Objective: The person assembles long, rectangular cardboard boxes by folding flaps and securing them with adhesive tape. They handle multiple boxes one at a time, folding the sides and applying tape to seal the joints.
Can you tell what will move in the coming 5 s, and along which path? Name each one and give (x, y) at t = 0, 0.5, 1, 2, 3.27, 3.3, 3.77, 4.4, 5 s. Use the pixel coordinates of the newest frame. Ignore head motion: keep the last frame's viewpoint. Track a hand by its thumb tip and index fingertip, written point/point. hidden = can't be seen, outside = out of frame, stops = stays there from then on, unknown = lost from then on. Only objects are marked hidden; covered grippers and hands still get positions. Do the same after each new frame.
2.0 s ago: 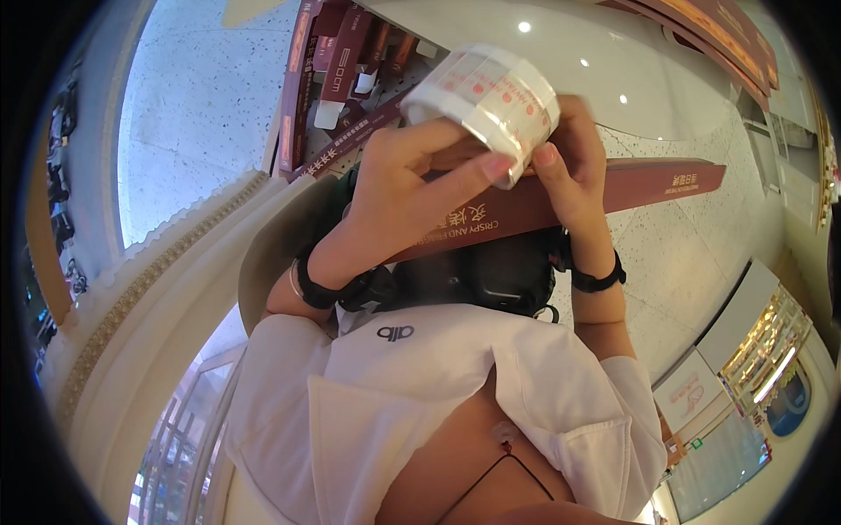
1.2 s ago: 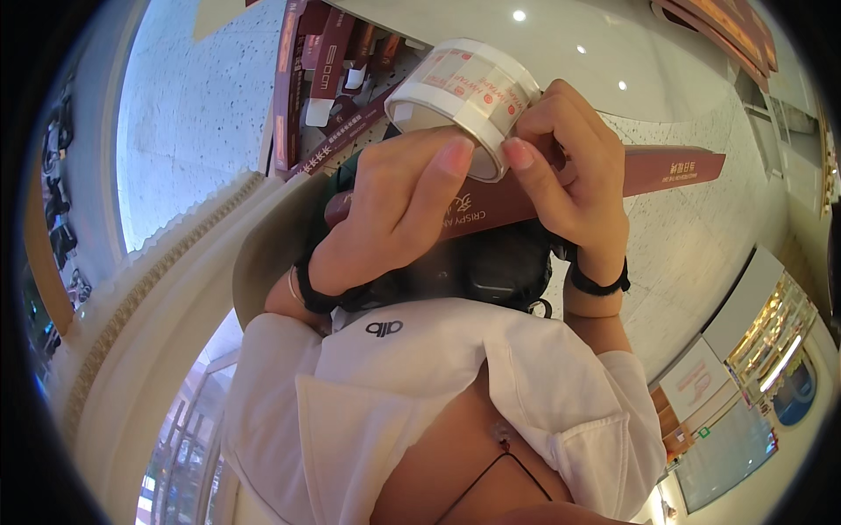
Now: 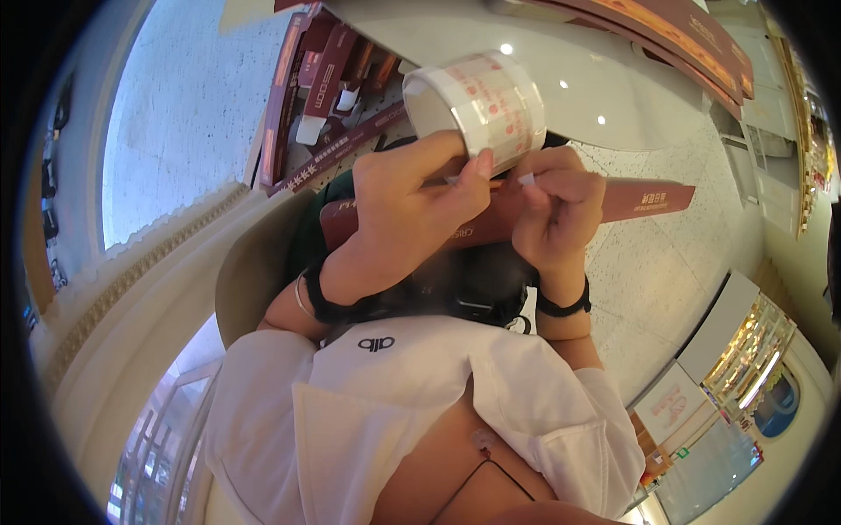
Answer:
roll of clear printed tape: (476, 112) (478, 103) (573, 125) (678, 15) stops
long maroon cardboard box: (499, 214) (499, 214) (507, 202) (531, 208) (589, 327) (588, 327) (591, 338) (580, 296) (531, 227)
small piece of clear tape: (527, 180) (628, 192) (676, 161) hidden (639, 440) (639, 441) hidden hidden hidden
left hand: (486, 160)/(475, 152) (471, 144)/(471, 131) (437, 206)/(443, 138) (536, 328)/(562, 264) (568, 445)/(677, 418) (570, 447)/(676, 420) (577, 459)/(644, 433) (576, 413)/(656, 363) (541, 317)/(602, 173)
right hand: (496, 178)/(526, 179) (645, 206)/(622, 191) (686, 166)/(672, 153) (794, 146)/(803, 134) (613, 512)/(662, 488) (611, 513)/(661, 488) (612, 500)/(660, 476) (631, 390)/(663, 390) (530, 287)/(559, 302)

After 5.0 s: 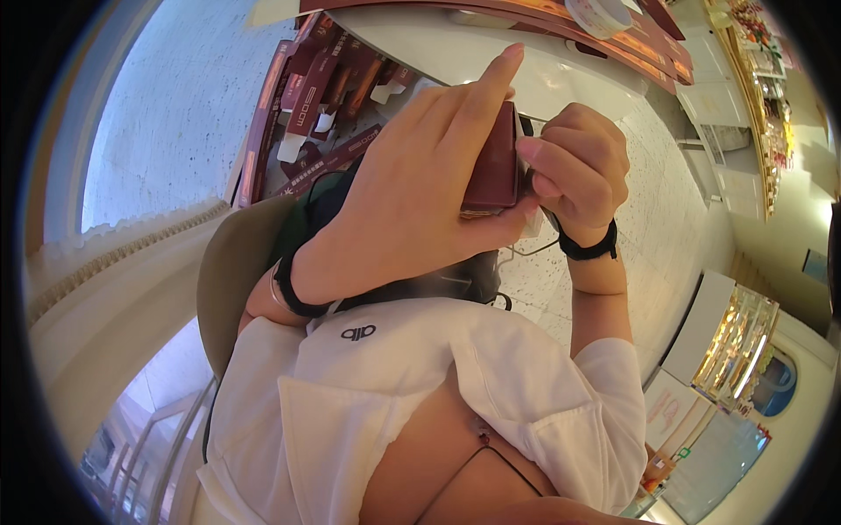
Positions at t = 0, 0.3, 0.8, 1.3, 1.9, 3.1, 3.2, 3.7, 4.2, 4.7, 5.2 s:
long maroon cardboard box: (494, 171) (491, 176) (482, 177) (449, 147) (503, 194) (475, 197) (456, 205) (522, 231) (522, 231) (522, 231) (451, 202)
flat maroon card with gold lettering: hidden hidden hidden hidden hidden outside outside (392, 126) (375, 124) (352, 123) (404, 134)
left hand: (511, 208)/(523, 63) (474, 184)/(523, 70) (445, 183)/(514, 72) (385, 116)/(404, 88) (335, 207)/(352, 139) (330, 195)/(352, 145) (321, 198)/(342, 150) (379, 222)/(386, 166) (338, 158)/(341, 127) (255, 149)/(312, 104) (402, 206)/(383, 97)
right hand: (496, 168)/(516, 145) (482, 169)/(501, 141) (475, 167)/(490, 148) (462, 194)/(463, 105) (472, 223)/(455, 175) outside (642, 69)/(631, 54) (450, 170)/(436, 162) (460, 147)/(478, 81) (415, 142)/(419, 98) (431, 108)/(419, 88)

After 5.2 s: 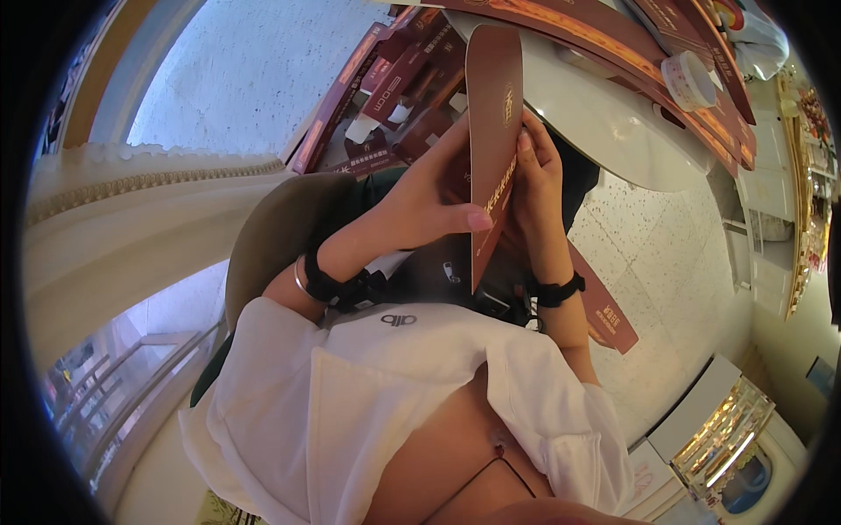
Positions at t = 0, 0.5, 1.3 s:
flat maroon card with gold lettering: (494, 151) (493, 150) (484, 125)
left hand: (491, 223)/(485, 110) (489, 193)/(472, 70) (449, 120)/(462, 52)
right hand: (522, 133)/(513, 109) (514, 134)/(497, 115) (521, 132)/(518, 111)

